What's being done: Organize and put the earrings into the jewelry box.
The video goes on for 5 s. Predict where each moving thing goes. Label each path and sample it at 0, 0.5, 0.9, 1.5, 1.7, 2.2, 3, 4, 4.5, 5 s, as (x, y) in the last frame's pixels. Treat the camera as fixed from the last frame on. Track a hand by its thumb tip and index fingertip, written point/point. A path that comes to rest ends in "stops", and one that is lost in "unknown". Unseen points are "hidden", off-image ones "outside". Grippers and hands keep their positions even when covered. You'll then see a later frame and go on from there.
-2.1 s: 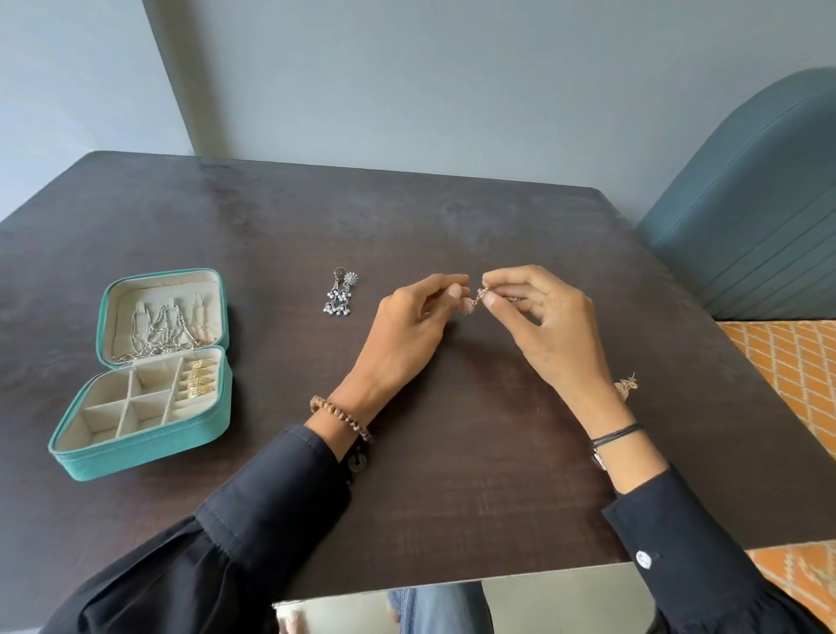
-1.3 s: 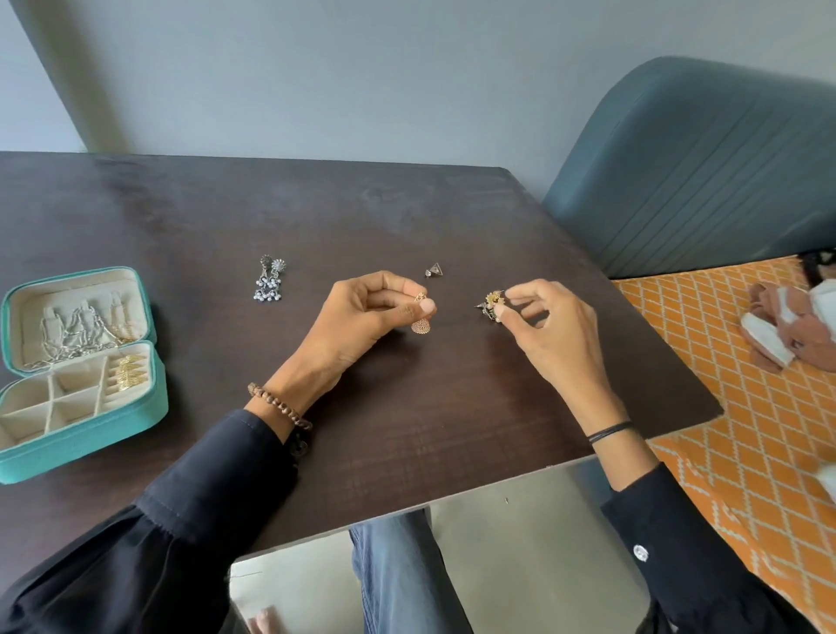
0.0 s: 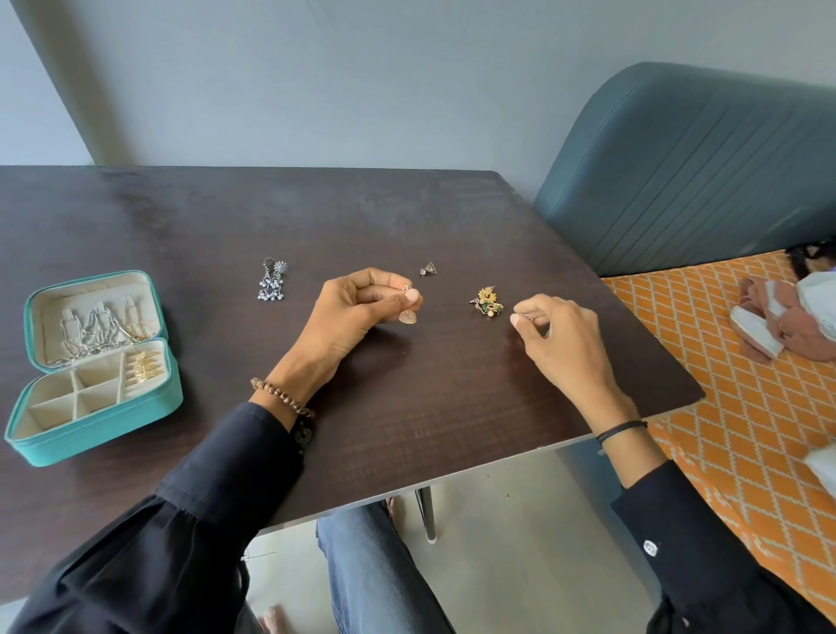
rose gold bell earring: (408, 311) (408, 313) (393, 300) (371, 292) (367, 296) (346, 281) hidden (341, 274) stops
rose gold bell earring: hidden (434, 328) (405, 312) (385, 287) (373, 280) (354, 275) hidden (353, 269) stops
green and gold earring: (487, 295) (487, 295) (487, 295) (487, 295) (487, 295) (487, 295) hidden (482, 297) (472, 286) (447, 284)
left hand: (415, 297)/(408, 292) (412, 301)/(409, 292) (392, 295)/(396, 280) (366, 278)/(370, 274) (361, 277)/(364, 276) (338, 260)/(343, 259) (364, 260)/(369, 259) (437, 288)/(446, 286) (459, 273)/(460, 257) (448, 273)/(447, 267)
right hand: (519, 317)/(517, 314) (425, 314)/(436, 304) (417, 305)/(413, 292) (380, 260)/(389, 273) (366, 262)/(374, 266) (353, 262)/(354, 257) (396, 263)/(394, 263) (481, 279)/(484, 285) (474, 272)/(468, 273) (489, 273)/(491, 278)

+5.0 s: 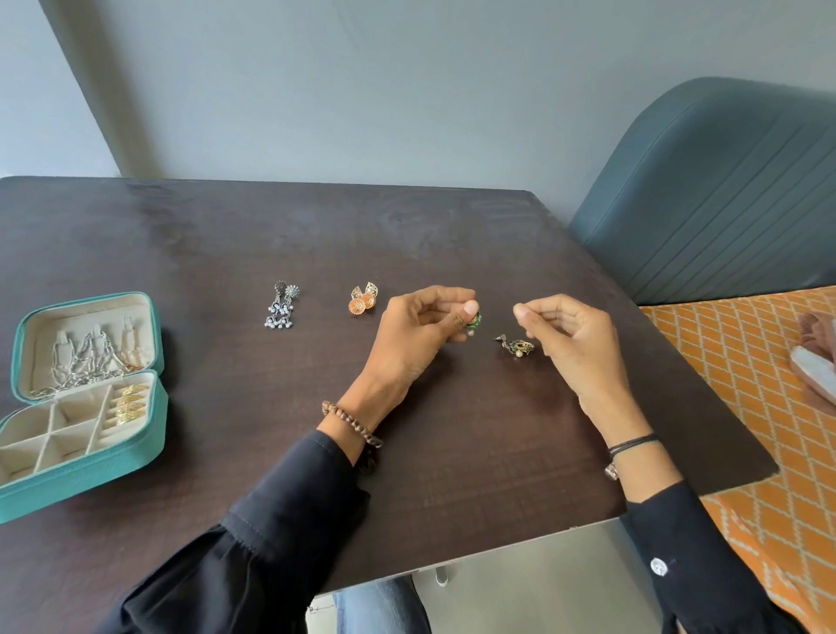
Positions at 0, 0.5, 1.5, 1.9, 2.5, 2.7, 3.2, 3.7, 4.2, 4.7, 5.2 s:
green and gold earring: (473, 320) (469, 316) (471, 317) (465, 320) (382, 357) (319, 384) (288, 372) (282, 371) stops
green and gold earring: (520, 348) (517, 357) (482, 317) (475, 320) (397, 354) (338, 379) (303, 367) stops
left hand: (474, 307)/(474, 301) (466, 302)/(469, 297) (472, 312)/(470, 298) (465, 314)/(462, 303) (377, 350)/(379, 338) (311, 366)/(315, 356) (272, 352)/(278, 345) (314, 349)/(318, 343) (454, 346)/(463, 344) (458, 336)/(465, 339) (447, 309)/(453, 316)
right hand: (521, 309)/(522, 314) (520, 349)/(519, 353) (495, 309)/(490, 301) (478, 309)/(481, 295) (408, 349)/(400, 330) (348, 375)/(341, 358) (304, 355)/(299, 345) (355, 350)/(353, 345) (492, 348)/(514, 329) (496, 329)/(499, 337) (453, 327)/(452, 314)

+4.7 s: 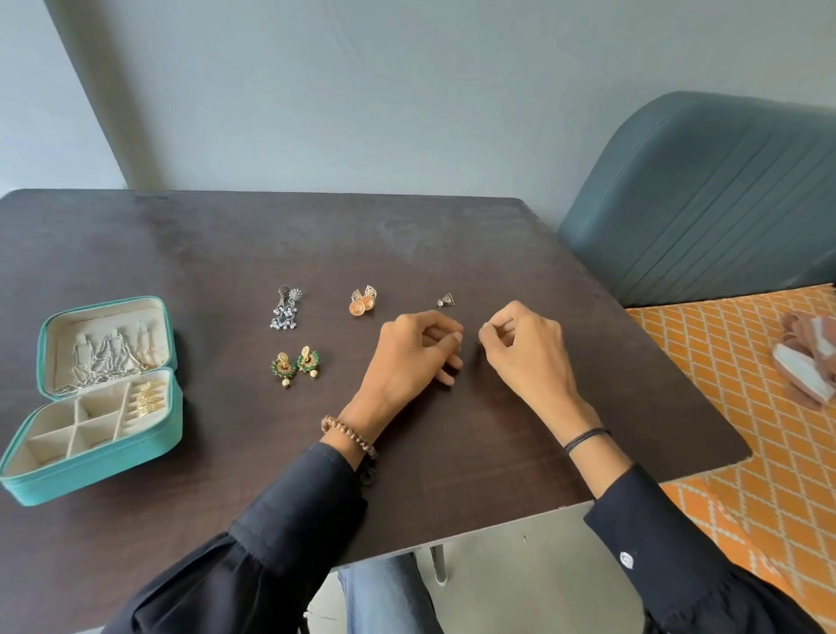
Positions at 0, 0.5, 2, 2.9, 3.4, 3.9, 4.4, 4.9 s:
small silver stud earring: (445, 301) (445, 301) (424, 323) hidden hidden hidden hidden (399, 327)
small silver stud earring: hidden hidden hidden hidden (420, 303) (409, 311) (397, 321) (382, 332)
left hand: (453, 334)/(459, 336) (441, 308)/(447, 315) (414, 305)/(417, 311) (431, 313)/(426, 303) (430, 310)/(423, 298) (419, 306)/(416, 296) (416, 307)/(412, 302) (345, 304)/(378, 315)
right hand: (488, 327)/(491, 334) (447, 325)/(447, 313) (429, 317)/(438, 321) (440, 294)/(431, 299) (435, 297)/(427, 294) (429, 305)/(422, 293) (422, 310)/(419, 297) (437, 292)/(398, 308)

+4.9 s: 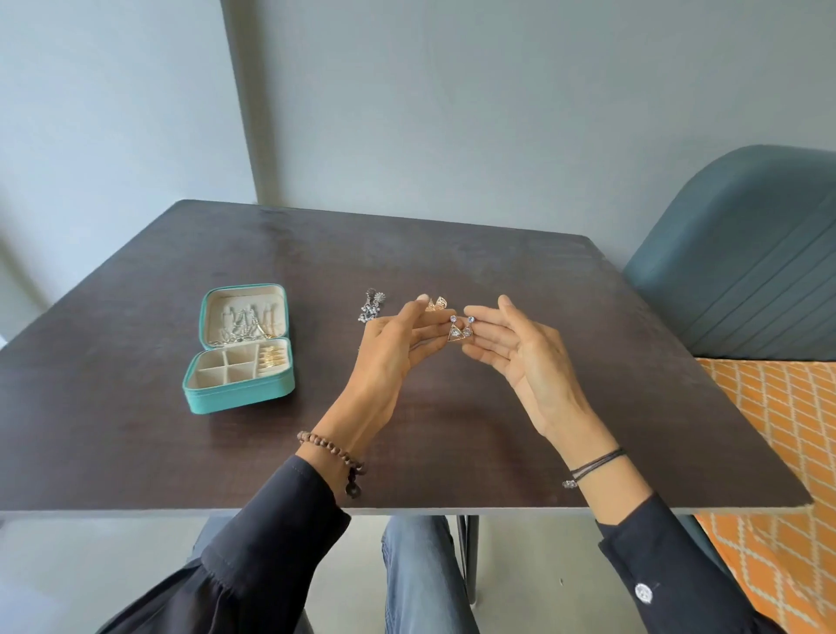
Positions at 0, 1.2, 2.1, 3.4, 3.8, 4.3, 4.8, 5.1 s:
left hand: (427, 302)/(452, 315) (198, 336)/(198, 330) (198, 359)/(200, 353) (297, 314)/(305, 326) (360, 344)/(369, 333) (368, 336)/(360, 338) (365, 349)/(371, 340) (377, 343)/(379, 341)
right hand: (503, 301)/(468, 312) (210, 343)/(203, 333) (218, 366)/(203, 363) (324, 333)/(318, 329) (407, 343)/(399, 338) (387, 335)/(392, 341) (390, 348)/(383, 347) (388, 343)/(384, 336)

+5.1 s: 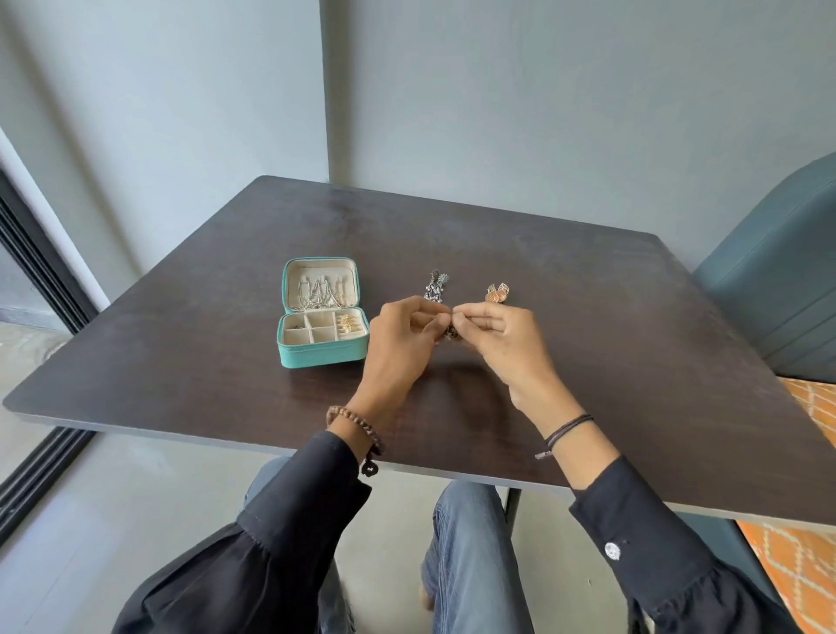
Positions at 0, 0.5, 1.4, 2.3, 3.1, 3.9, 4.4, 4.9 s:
green and gold earring: (444, 335) (433, 317) (383, 307) (296, 317) (325, 331) (319, 326) stops
green and gold earring: (455, 333) (453, 320) (399, 308) (324, 327) stops
left hand: (447, 319)/(449, 317) (403, 277)/(437, 304) (375, 303)/(379, 292) (285, 311)/(291, 295) (313, 311)/(317, 310) (335, 300)/(342, 294) (425, 289)/(433, 285) (463, 291)/(477, 287)
right hand: (456, 320)/(453, 313) (480, 286)/(457, 307) (411, 311)/(408, 297) (330, 326)/(316, 316) (344, 319)/(334, 314) (365, 311)/(359, 304) (437, 294)/(434, 290) (521, 290)/(516, 289)

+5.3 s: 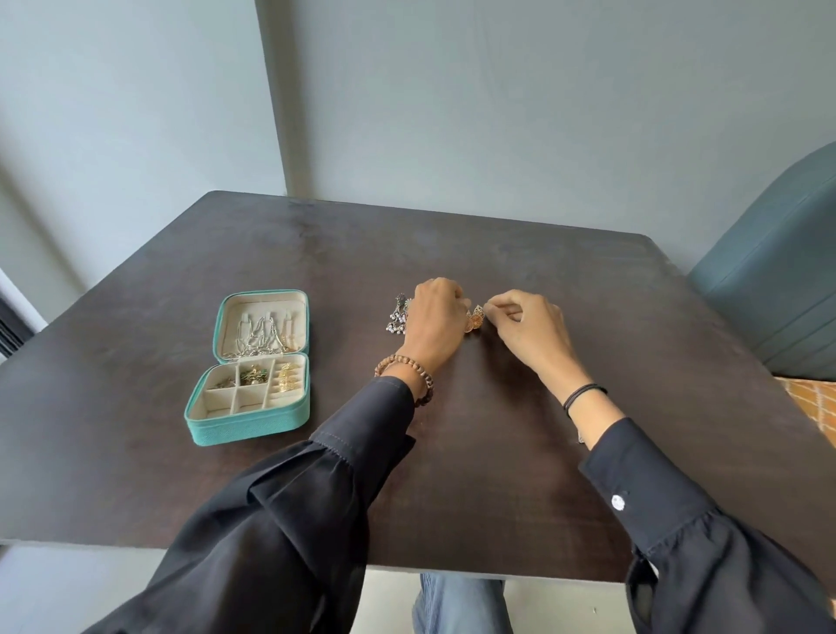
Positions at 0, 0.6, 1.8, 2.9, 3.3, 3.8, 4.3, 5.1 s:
rose gold bell earring: (469, 320) hidden (469, 309) (414, 321) (345, 327) (167, 372) (179, 406) (228, 426)
rose gold bell earring: (478, 316) (474, 327) (500, 301) (446, 314) (370, 320) (222, 371) (227, 429) (231, 440)
left hand: (458, 303)/(455, 315) (469, 312)/(461, 318) (462, 291)/(475, 295) (399, 288)/(417, 301) (335, 314)/(345, 303) (162, 355)/(166, 349) (164, 381)/(166, 376) (229, 403)/(229, 404)
right hand: (490, 306)/(488, 308) (484, 312)/(469, 316) (502, 309)/(493, 284) (484, 287)/(438, 293) (371, 310)/(361, 293) (224, 361)/(220, 346) (222, 416)/(213, 402) (251, 402)/(244, 399)

